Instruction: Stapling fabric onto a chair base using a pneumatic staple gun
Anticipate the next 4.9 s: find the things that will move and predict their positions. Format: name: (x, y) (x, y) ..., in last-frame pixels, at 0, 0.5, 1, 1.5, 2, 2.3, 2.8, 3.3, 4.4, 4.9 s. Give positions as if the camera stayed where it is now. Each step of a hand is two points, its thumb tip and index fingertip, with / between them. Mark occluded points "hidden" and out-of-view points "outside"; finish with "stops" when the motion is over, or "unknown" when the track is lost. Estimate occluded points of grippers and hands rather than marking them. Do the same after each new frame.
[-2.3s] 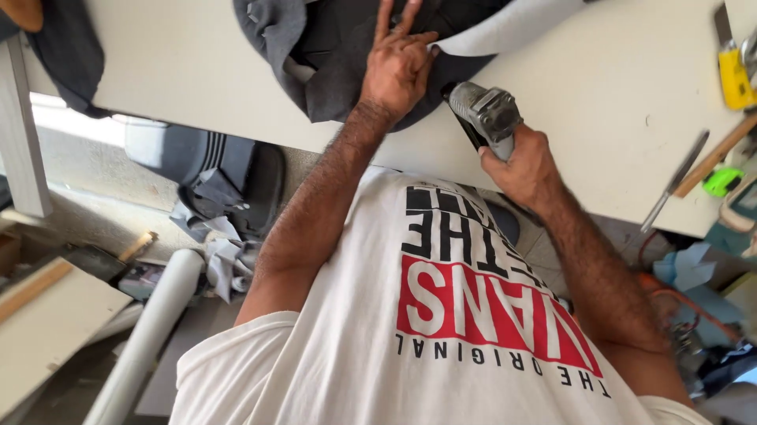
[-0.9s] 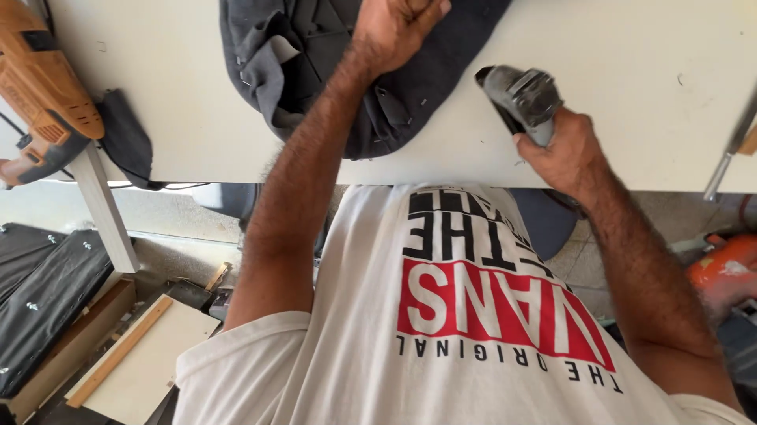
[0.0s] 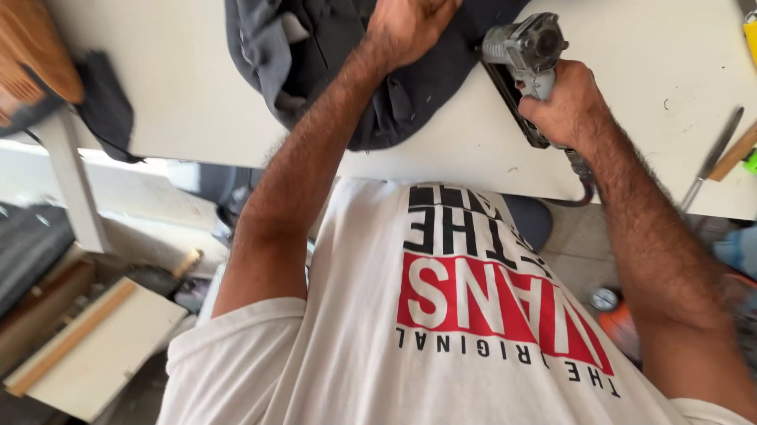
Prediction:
chair seat base with dark gray fabric: (343, 41) (338, 20) (342, 38) (343, 31) (337, 29) (375, 38) (387, 20) (413, 31) (419, 24) (418, 24)
gray pneumatic staple gun: (524, 65) (520, 55) (499, 78) (484, 77) (488, 90) (584, 96) (621, 97) stops
left hand: outside/(419, 16) (443, 24)/(411, 36) (422, 16)/(395, 39) (423, 58)/(392, 53) (404, 37)/(382, 43) (342, 70)/(333, 78) (273, 51)/(270, 62) (346, 137)/(356, 132) (452, 40)/outside (469, 114)/(444, 49)
right hand: (524, 101)/(530, 94) (516, 93)/(527, 89) (497, 114)/(510, 109) (487, 116)/(496, 112) (484, 131)/(488, 122) (575, 116)/(607, 90) (448, 86)/(453, 46) (449, 112)/(415, 64) (450, 103)/(471, 94) (463, 63)/(477, 74)

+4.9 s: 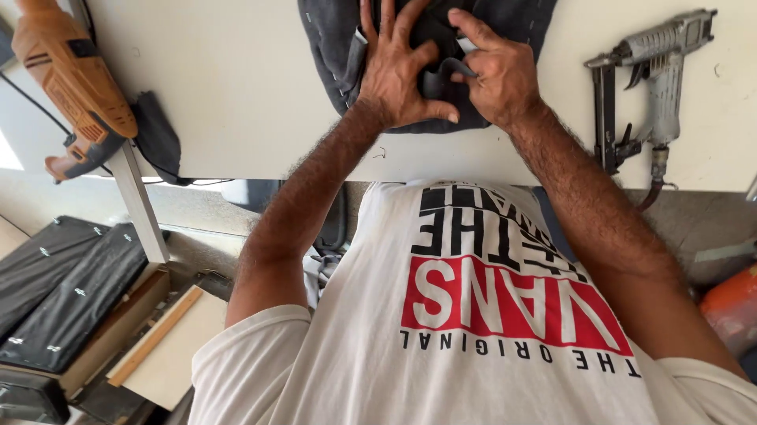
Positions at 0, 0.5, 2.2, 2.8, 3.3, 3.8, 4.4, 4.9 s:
chair seat base with dark gray fabric: (428, 35) (423, 44) hidden outside stops
gray pneumatic staple gun: (648, 80) (648, 80) (527, 116) (564, 57) (568, 68) (517, 68) (529, 59) (559, 56)
left hand: (464, 118)/(437, 57) (452, 52)/(439, 67) unknown
right hand: (459, 68)/(474, 78) (633, 64)/(692, 32) (508, 144)/(510, 147) (604, 147)/(555, 137) (658, 182)/(650, 130) outside outside outside

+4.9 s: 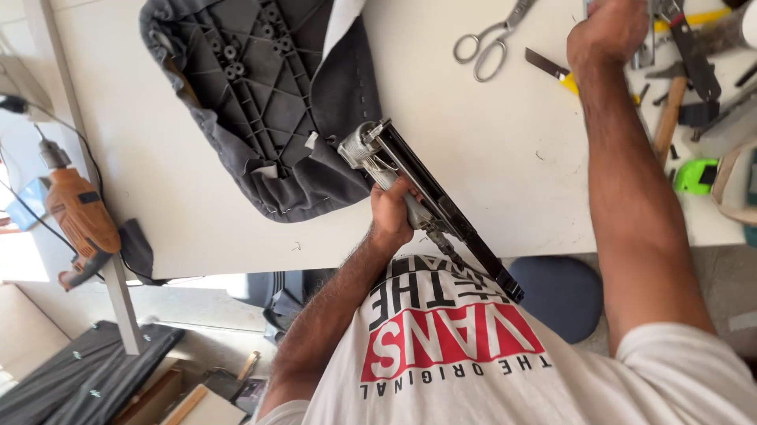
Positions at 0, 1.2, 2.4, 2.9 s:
chair seat base with dark gray fabric: (266, 89) (266, 89) (314, 146) (326, 154)
gray pneumatic staple gun: (405, 183) (299, 180) (450, 242) (429, 241)
left hand: (417, 182)/(411, 188) (307, 179)/(305, 185) (364, 199)/(341, 173) (355, 168)/(339, 159)

